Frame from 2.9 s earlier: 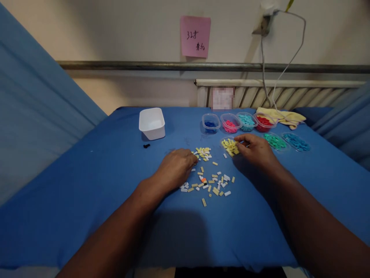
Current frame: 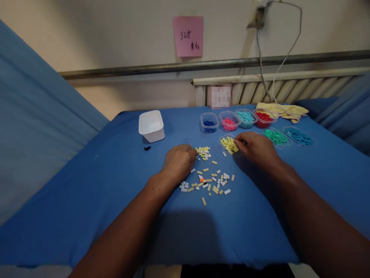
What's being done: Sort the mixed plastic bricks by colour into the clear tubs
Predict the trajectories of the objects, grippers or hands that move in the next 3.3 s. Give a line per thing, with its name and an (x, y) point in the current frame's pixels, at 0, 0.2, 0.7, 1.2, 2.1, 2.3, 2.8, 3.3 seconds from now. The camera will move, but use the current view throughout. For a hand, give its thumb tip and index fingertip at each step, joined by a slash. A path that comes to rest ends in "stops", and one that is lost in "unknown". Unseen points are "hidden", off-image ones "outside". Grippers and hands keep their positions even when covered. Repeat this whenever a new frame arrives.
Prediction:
small pale yellow brick: hidden hidden hidden (207, 153) (234, 147) (236, 149) hidden hidden
left hand: (195, 156)/(194, 159) (194, 156)/(193, 158) (196, 156)/(194, 158) (208, 154)/(209, 155) (187, 147)/(189, 144) (187, 147)/(190, 145) (191, 153)/(196, 149) (190, 155)/(195, 154)
right hand: (236, 141)/(234, 143) (237, 141)/(235, 141) (226, 146)/(222, 145) (211, 157)/(206, 154) (240, 146)/(232, 146) (241, 147)/(234, 148) (232, 150)/(223, 148) (217, 159)/(206, 155)

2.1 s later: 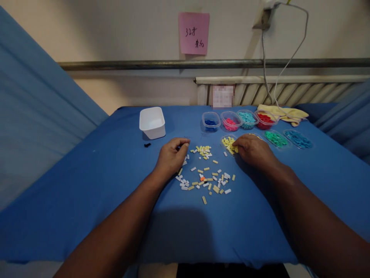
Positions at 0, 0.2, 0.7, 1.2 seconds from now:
left hand: (188, 145)/(190, 143) (188, 145)/(191, 143) (192, 151)/(196, 147) (191, 154)/(195, 152)
right hand: (240, 146)/(232, 147) (242, 148)/(235, 148) (232, 150)/(224, 148) (218, 158)/(207, 154)

